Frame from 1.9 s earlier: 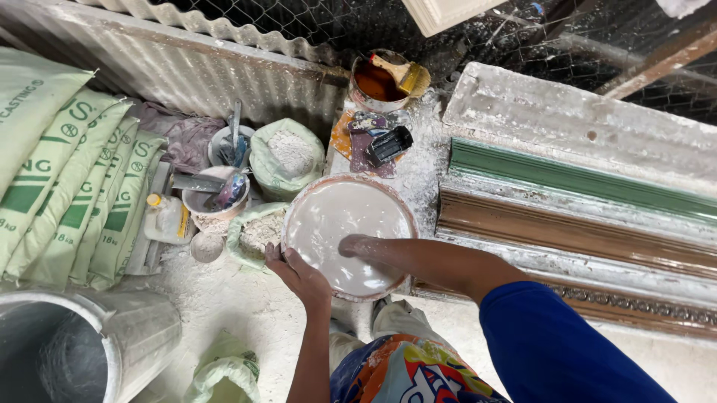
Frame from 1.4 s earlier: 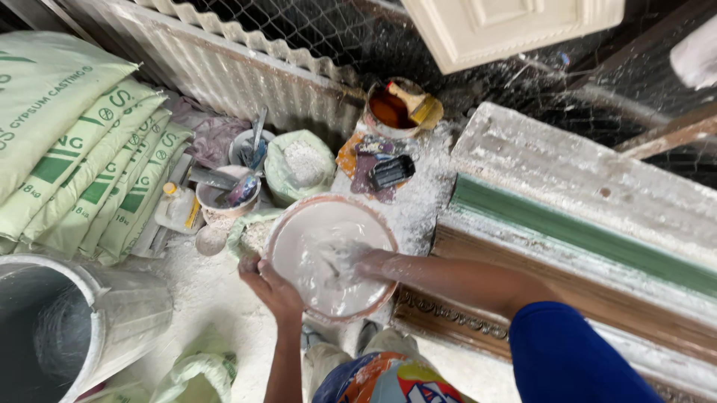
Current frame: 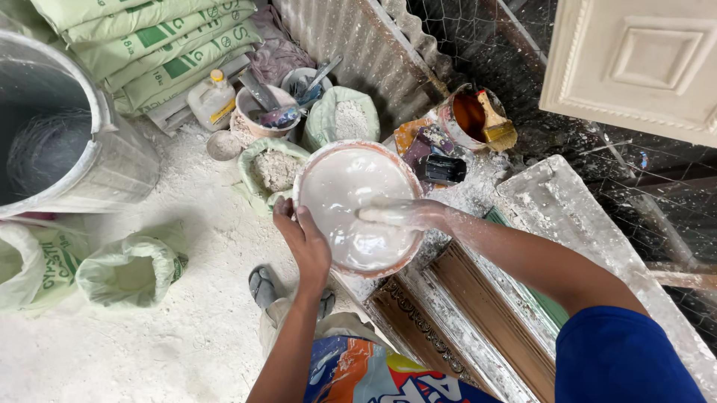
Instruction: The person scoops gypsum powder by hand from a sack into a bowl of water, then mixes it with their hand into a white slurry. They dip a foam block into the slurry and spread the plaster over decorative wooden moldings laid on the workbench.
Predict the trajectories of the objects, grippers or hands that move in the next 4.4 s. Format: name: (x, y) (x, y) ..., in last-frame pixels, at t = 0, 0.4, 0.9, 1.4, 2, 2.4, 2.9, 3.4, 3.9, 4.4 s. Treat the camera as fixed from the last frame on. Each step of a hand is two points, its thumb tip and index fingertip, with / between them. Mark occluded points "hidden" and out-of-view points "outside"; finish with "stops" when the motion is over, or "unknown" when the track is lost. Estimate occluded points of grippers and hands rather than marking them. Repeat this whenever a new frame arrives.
left hand: (302, 209)/(283, 198) (302, 209)/(283, 199) (301, 211)/(284, 201) (303, 211)/(287, 200) (304, 211)/(287, 201) (283, 200)/(269, 188) (301, 189)/(282, 177) (300, 193)/(288, 181) stops
right hand: (398, 224)/(377, 222) (370, 235)/(370, 226) (348, 228)/(338, 231) (352, 232)/(361, 228) (348, 239)/(354, 238) (364, 227)/(367, 226) (351, 227)/(353, 227) (353, 243)/(350, 241) (366, 239)/(369, 236) (344, 243)/(350, 241)

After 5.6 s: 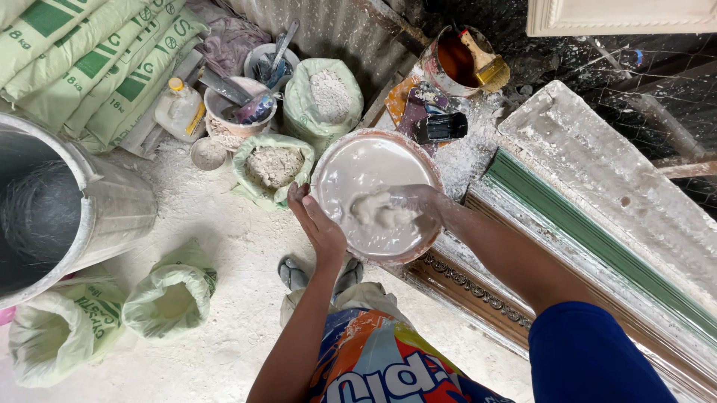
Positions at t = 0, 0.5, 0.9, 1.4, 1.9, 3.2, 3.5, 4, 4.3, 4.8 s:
right hand: (373, 210)/(381, 217) (363, 222)/(370, 226) (358, 227)/(367, 230) (371, 216)/(377, 219) (354, 207)/(361, 208) (354, 216)/(359, 211) (364, 206)/(369, 202) (358, 209)/(365, 204) (361, 219)/(365, 209) (377, 210)/(385, 200)

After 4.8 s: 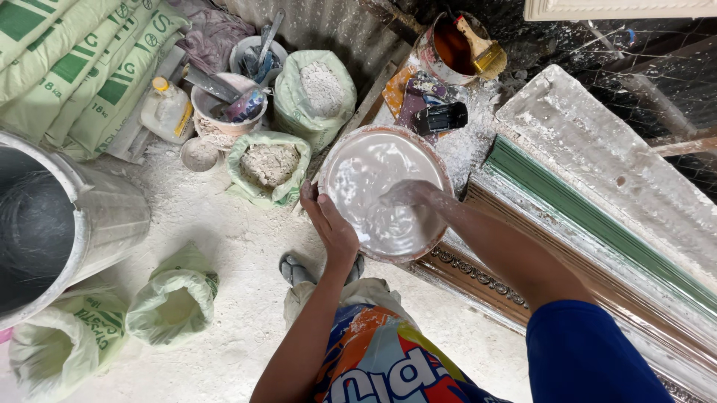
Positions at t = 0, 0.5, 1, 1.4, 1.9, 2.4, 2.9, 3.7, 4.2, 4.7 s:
black plastic scoop: (444, 118) (444, 118) (444, 118) (444, 118) (444, 118) (444, 118) (444, 118) (449, 123) (373, 163) (372, 179)
left hand: (319, 196)/(307, 182) (322, 198)/(308, 185) (323, 196)/(311, 182) (322, 198)/(308, 183) (320, 199)/(304, 184) (301, 198)/(291, 182) (402, 165)/(380, 128) (423, 112)/(410, 107) (343, 144)/(340, 124) (365, 195)/(370, 161)
right hand: (379, 203)/(386, 191) (363, 208)/(370, 208) (365, 196)/(373, 202) (368, 216)/(366, 212) (367, 224)/(362, 218) (388, 186)/(382, 171) (386, 187)/(387, 167) (528, 262)/(525, 257) (513, 240)/(513, 236) (506, 250)/(508, 246)

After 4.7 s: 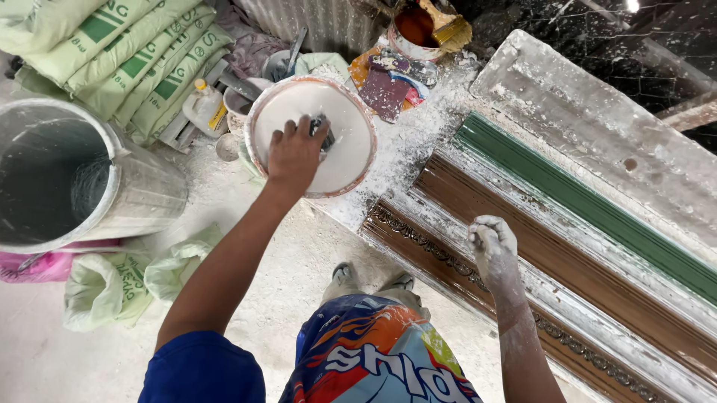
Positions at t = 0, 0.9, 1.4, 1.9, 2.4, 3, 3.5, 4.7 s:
black plastic scoop: (320, 134) (314, 153) (324, 138) (320, 126) (409, 142) (436, 177) (445, 184) outside
left hand: (323, 156)/(325, 122) (310, 143)/(305, 145) (301, 141)/(304, 127) (292, 131)/(289, 119) (364, 126)/(377, 123) (418, 172)/(420, 161) (430, 179)/(430, 165) outside
right hand: (479, 227)/(481, 223) (482, 247)/(481, 245) (482, 241)/(481, 237) (490, 250)/(488, 247) (508, 280)/(508, 277) (522, 325)/(521, 320) (540, 345)/(539, 340) outside

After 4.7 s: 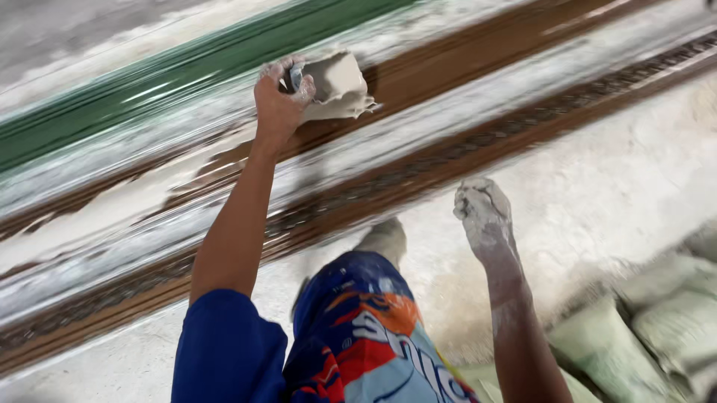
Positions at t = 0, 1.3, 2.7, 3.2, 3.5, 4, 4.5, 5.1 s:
black plastic scoop: (329, 82) outside outside outside outside outside outside outside
left hand: (311, 81)/(300, 64) outside outside outside outside outside outside outside
right hand: (470, 188)/(470, 186) (695, 6)/(697, 1) (82, 189)/(75, 189) (48, 206)/(45, 207) (73, 205)/(64, 205) (239, 182)/(234, 182) (466, 119)/(467, 115) (688, 26)/(698, 20)

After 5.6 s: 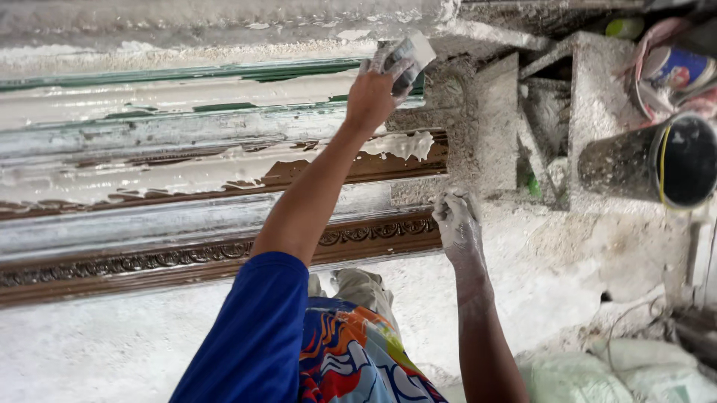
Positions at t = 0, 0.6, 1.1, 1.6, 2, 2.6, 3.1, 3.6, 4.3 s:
black plastic scoop: (407, 62) (39, 162) outside outside outside outside outside outside outside
left hand: (402, 92)/(405, 62) (43, 186)/(41, 177) outside outside outside outside outside outside outside
right hand: (449, 195)/(450, 196) (252, 174)/(249, 171) outside outside outside outside outside outside outside

